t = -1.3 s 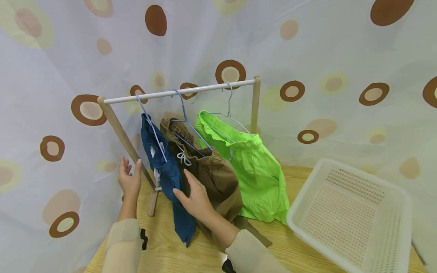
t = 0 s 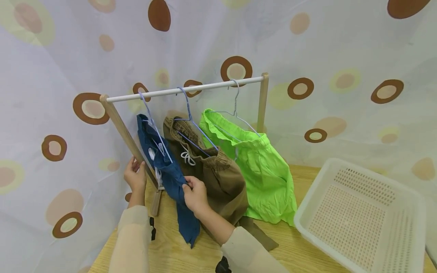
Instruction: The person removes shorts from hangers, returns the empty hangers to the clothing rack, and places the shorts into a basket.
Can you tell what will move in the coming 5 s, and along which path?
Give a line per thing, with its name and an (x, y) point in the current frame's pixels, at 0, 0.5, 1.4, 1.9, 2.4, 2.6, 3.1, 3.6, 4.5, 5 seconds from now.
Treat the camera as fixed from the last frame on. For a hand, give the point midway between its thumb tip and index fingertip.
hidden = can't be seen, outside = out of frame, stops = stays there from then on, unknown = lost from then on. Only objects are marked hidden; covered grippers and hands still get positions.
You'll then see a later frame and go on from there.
dark blue shorts with white drawstring: (171, 176) (173, 174) (183, 176) (193, 185) (208, 197) (217, 201) (227, 209) (243, 222) (273, 243) (277, 247)
lavender wire hanger: (154, 126) (159, 126) (155, 122) (171, 128) (191, 139) (201, 144) (219, 157) (233, 173) (269, 191) (270, 193)
left hand: (147, 156) (146, 159) (146, 158) (146, 159) (144, 157) (143, 155) (164, 155) (188, 174) (225, 199) (232, 203)
right hand: (189, 180) (196, 176) (218, 173) (239, 179) (266, 186) (275, 189) (300, 201) (319, 208) (353, 225) (354, 227)

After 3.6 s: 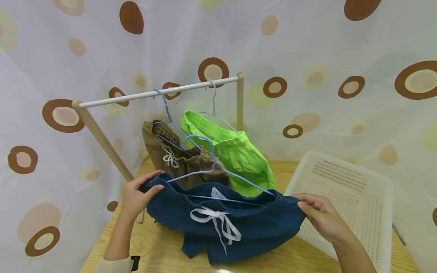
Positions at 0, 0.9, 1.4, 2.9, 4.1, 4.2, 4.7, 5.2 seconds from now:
dark blue shorts with white drawstring: (224, 218) (254, 235) (258, 240) (254, 232) (253, 235) (252, 235) (246, 236) (237, 241)
lavender wire hanger: (215, 172) (251, 187) (252, 189) (236, 181) (230, 176) (230, 174) (228, 171) (233, 175)
left hand: (170, 176) (209, 199) (215, 202) (202, 198) (196, 197) (196, 196) (198, 195) (203, 199)
right hand: (296, 198) (328, 211) (329, 214) (333, 204) (335, 217) (330, 218) (314, 222) (288, 230)

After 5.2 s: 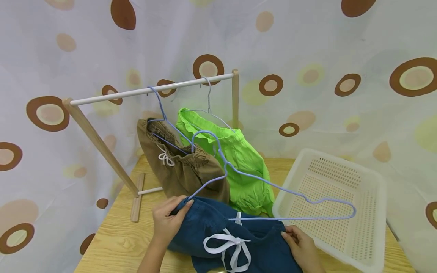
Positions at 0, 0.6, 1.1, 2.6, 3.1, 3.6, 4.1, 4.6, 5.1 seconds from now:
dark blue shorts with white drawstring: (232, 239) (226, 242) (230, 242) (229, 242) (228, 241) (227, 244) (229, 248) (224, 250) (224, 250)
lavender wire hanger: (229, 174) (240, 182) (240, 185) (259, 191) (294, 190) (328, 177) (308, 176) (273, 178) (240, 170)
left hand: (198, 198) (205, 202) (204, 203) (205, 199) (195, 196) (207, 204) (220, 221) (213, 220) (149, 180)
right hand: (284, 228) (270, 234) (303, 218) (343, 225) (381, 234) (402, 237) (387, 233) (357, 227) (326, 220)

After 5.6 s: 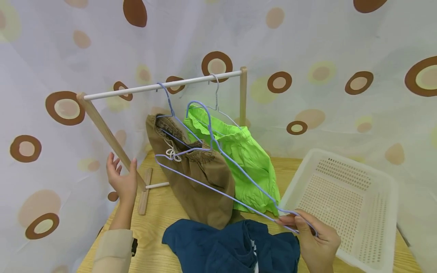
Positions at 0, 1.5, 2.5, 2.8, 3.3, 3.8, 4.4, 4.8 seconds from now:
lavender wire hanger: (213, 150) (159, 114) (142, 120) (142, 118) (135, 124) (141, 123) stops
right hand: (296, 208) (207, 162) (182, 163) (181, 162) (178, 172) (184, 175) (197, 219) (211, 254)

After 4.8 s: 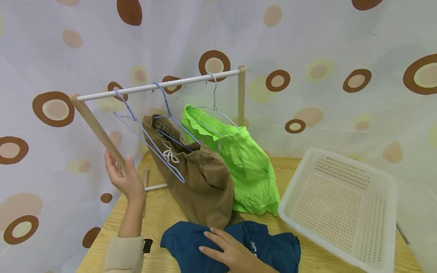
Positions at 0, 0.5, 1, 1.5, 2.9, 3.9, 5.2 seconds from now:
dark blue shorts with white drawstring: (232, 244) (232, 244) (232, 244) (232, 244) (272, 262) (321, 244) (331, 207)
left hand: (126, 153) (158, 159) (209, 175) (254, 186) (285, 188) (288, 197) (285, 202)
right hand: (210, 257) (229, 263) (232, 261) (234, 257) outside (336, 229) (339, 188)

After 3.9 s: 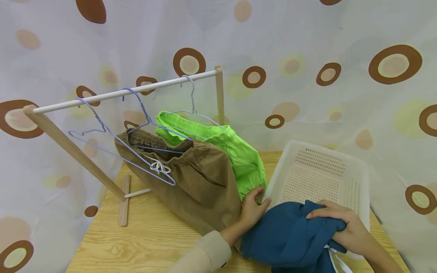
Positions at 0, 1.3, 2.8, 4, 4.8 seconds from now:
dark blue shorts with white drawstring: (295, 235) (310, 197) (305, 204) (307, 201) (307, 201)
left hand: (271, 190) (269, 195) (268, 195) (258, 204) (164, 187)
right hand: (313, 218) (317, 178) (288, 191) (220, 147) (219, 147)

